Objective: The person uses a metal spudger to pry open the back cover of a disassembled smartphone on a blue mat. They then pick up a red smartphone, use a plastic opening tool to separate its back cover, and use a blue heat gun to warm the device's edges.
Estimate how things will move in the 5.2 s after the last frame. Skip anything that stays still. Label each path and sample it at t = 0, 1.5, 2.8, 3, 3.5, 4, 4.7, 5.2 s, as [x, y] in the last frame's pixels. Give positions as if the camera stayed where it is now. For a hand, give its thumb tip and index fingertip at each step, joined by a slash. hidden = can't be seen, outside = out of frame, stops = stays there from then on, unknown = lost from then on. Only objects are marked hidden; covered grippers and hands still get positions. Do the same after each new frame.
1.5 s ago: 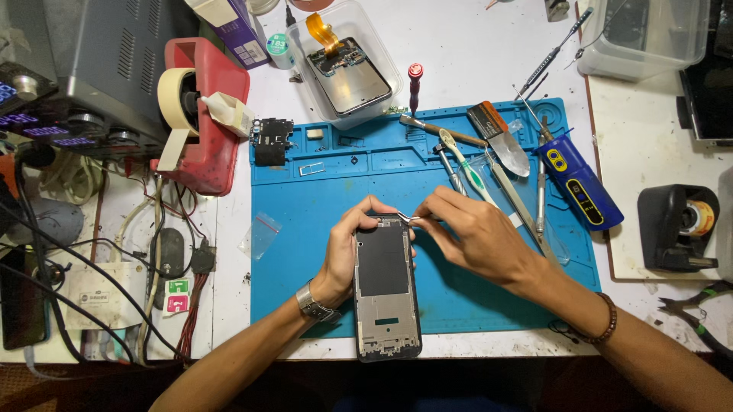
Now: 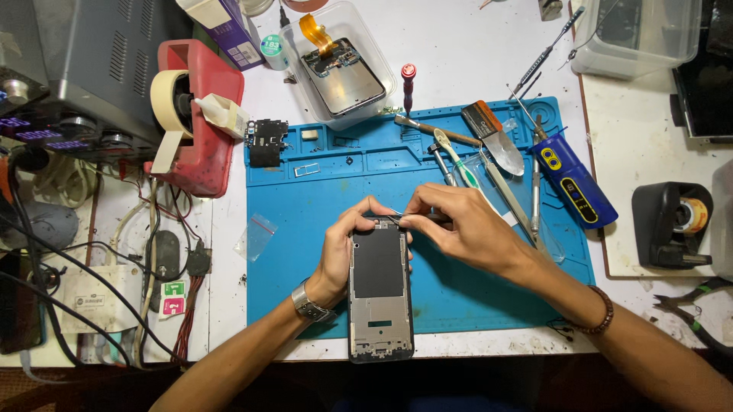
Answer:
disassembled smartphone frame: [379, 288] [383, 269] [374, 266] [373, 267] [364, 257] [366, 259] [355, 243] [353, 244]
curved metal tweezers: [419, 219] [414, 224] [431, 209] stops
silver metal spudger with blade tip: [536, 200] [536, 200] hidden hidden [599, 201] [455, 273] [453, 314] [455, 327]
left hand: [380, 229]/[406, 222] [352, 213]/[362, 200] [344, 198]/[353, 204] [344, 197]/[356, 198] [330, 189]/[344, 191] [330, 196]/[346, 191] [314, 186]/[325, 184] [312, 186]/[323, 183]
right hand: [406, 219]/[410, 222] [402, 226]/[396, 222] [528, 197]/[535, 174] [533, 209]/[526, 209] [557, 184]/[590, 198] [418, 254]/[413, 243] [419, 288]/[415, 285] [425, 293]/[413, 294]

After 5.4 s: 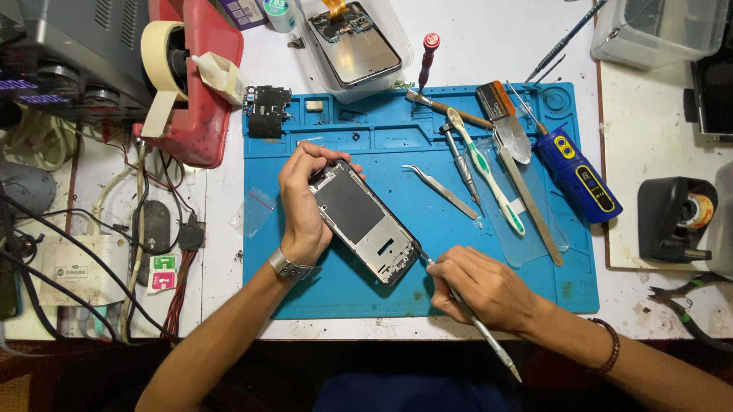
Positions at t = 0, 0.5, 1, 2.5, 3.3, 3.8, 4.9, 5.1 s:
silver metal spudger with blade tip: [467, 311] [466, 312] [479, 307] [471, 304] [469, 304] [471, 302] [436, 269] [434, 265]
right hand: [436, 277]/[431, 279] [431, 281]/[445, 290] [441, 273]/[441, 272] [439, 272]/[441, 278] [437, 271]/[442, 282] [437, 270]/[444, 283] [402, 228]/[408, 243] [399, 225]/[403, 238]

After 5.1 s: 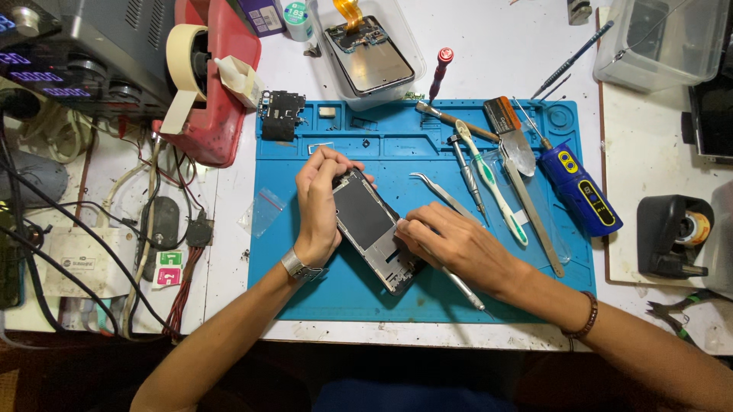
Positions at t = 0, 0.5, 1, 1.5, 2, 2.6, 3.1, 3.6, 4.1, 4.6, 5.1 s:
disassembled smartphone frame: [376, 231] [392, 259] [391, 267] [381, 250] [372, 226] [352, 201] [354, 203] [363, 207] [371, 221] [382, 226] [386, 236]
silver metal spudger with blade tip: [442, 269] [448, 265] [450, 261] [485, 248] [462, 251] [462, 271] [460, 270] [449, 258] [457, 269] [455, 262] [453, 262]
left hand: [342, 165]/[349, 168] [357, 175]/[370, 178] [358, 167]/[379, 181] [349, 153]/[372, 171] [324, 150]/[342, 160] [290, 142]/[305, 144] [294, 141]/[307, 145] [309, 147]/[322, 153] [324, 153]/[336, 163] [335, 158]/[348, 168] [340, 163]/[354, 172]
right hand: [409, 229]/[413, 241] [412, 225]/[416, 236] [415, 226]/[410, 231] [432, 220]/[427, 219] [422, 227]/[418, 221] [428, 252]/[435, 252] [429, 246]/[434, 251] [420, 228]/[426, 238] [416, 239]/[428, 248] [417, 228]/[427, 240] [413, 226]/[424, 240]

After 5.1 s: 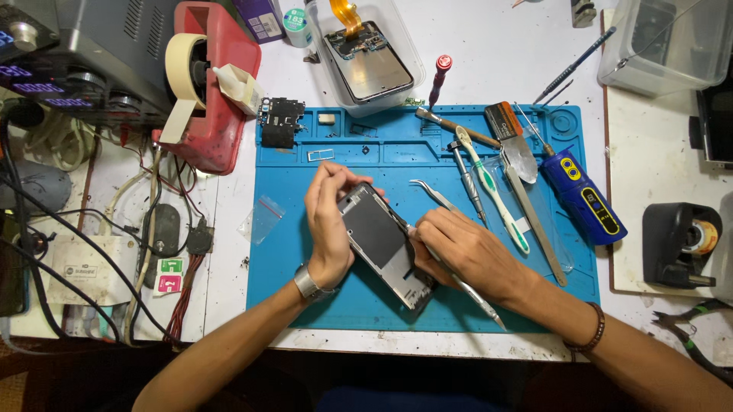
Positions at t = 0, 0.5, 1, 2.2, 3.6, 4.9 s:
disassembled smartphone frame: [385, 246] [369, 233] [356, 214] [398, 276] [412, 251] [382, 213]
silver metal spudger with blade tip: [452, 274] [457, 269] [469, 285] [456, 261] [517, 221] [484, 246]
left hand: [339, 173]/[352, 181] [315, 163]/[328, 169] [294, 150]/[307, 153] [347, 177]/[368, 185] [394, 186]/[458, 246] [347, 162]/[415, 195]
right hand: [412, 237]/[423, 251] [423, 235]/[429, 238] [423, 254]/[431, 258] [416, 237]/[421, 244] [463, 178]/[467, 198] [446, 212]/[431, 199]

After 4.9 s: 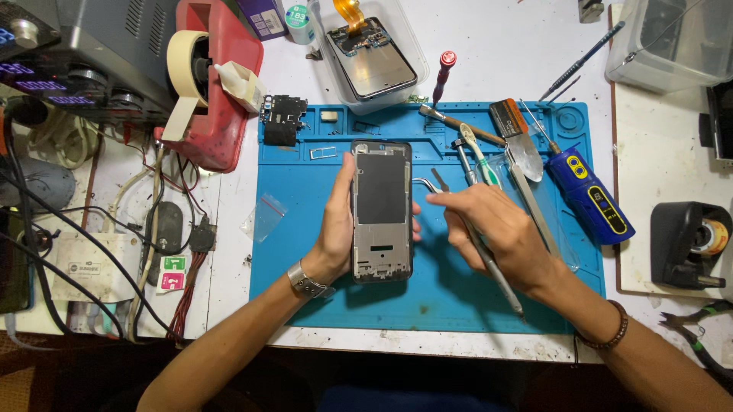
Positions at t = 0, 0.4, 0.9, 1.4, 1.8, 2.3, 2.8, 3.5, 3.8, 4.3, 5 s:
disassembled smartphone frame: [381, 211] [371, 207] [356, 191] [354, 191] [356, 193] [361, 197] [316, 181] [397, 226] [405, 241] [404, 237] [387, 215]
silver metal spudger with blade tip: [480, 246] [465, 264] [472, 226] stops
white and green toothbrush: [490, 177] [490, 177] [490, 177] [500, 174] [452, 226] [462, 208] [438, 234] [442, 246] [487, 193] [494, 189] [522, 176]
left hand: [347, 160]/[416, 193] [335, 160]/[400, 183] [310, 148]/[375, 160] [307, 144]/[374, 159] [310, 147]/[380, 161] [317, 150]/[383, 164] [271, 158]/[322, 139] [338, 162]/[410, 161] [351, 170]/[445, 199] [366, 181]/[447, 205] [359, 154]/[412, 141]
right hand: [446, 210]/[431, 197] [440, 245]/[417, 246] [470, 199]/[436, 182] [495, 178]/[490, 150] [453, 238]/[429, 238] [458, 218]/[430, 214] [436, 246]/[404, 242] [438, 245]/[409, 253] [480, 193]/[451, 186] [480, 189]/[456, 178] [499, 190]/[485, 168]

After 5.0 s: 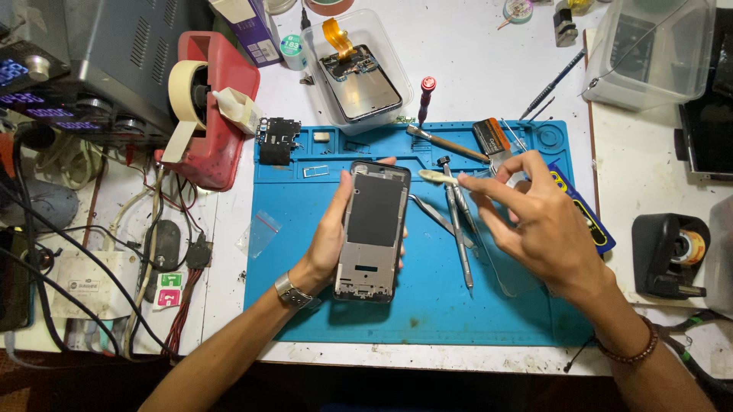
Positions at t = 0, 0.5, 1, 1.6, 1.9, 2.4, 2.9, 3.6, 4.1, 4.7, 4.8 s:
disassembled smartphone frame: [372, 231] [332, 190] [424, 199] [444, 202] [431, 192] [422, 196] [414, 163] [359, 96] [352, 85] [350, 78] [353, 78]
white and green toothbrush: [490, 191] [514, 197] [511, 249] stops
phone screen with orange flex cable: [360, 82] [360, 82] [360, 82] [360, 82] [362, 75] [357, 80] [349, 51] [342, 46] [343, 31] [341, 12] [344, 15]
left hand: [343, 174]/[395, 160] [329, 178]/[330, 148] [415, 194]/[404, 141] [354, 122]/[353, 105] [357, 109]/[351, 96] [358, 125]/[351, 104] [348, 72]/[346, 57] [337, 58]/[334, 53] [336, 36]/[337, 34] [330, 23]/[334, 7] [331, 25]/[334, 10]
right hand: [478, 204]/[463, 183] [501, 201]/[494, 176] [452, 244]/[435, 217] [485, 206]/[456, 205] [476, 197]/[446, 195] [471, 196]/[439, 194] [461, 167]/[425, 163] [392, 134]/[415, 113] [387, 111]/[383, 98] [392, 107]/[381, 96] [395, 108]/[386, 99]

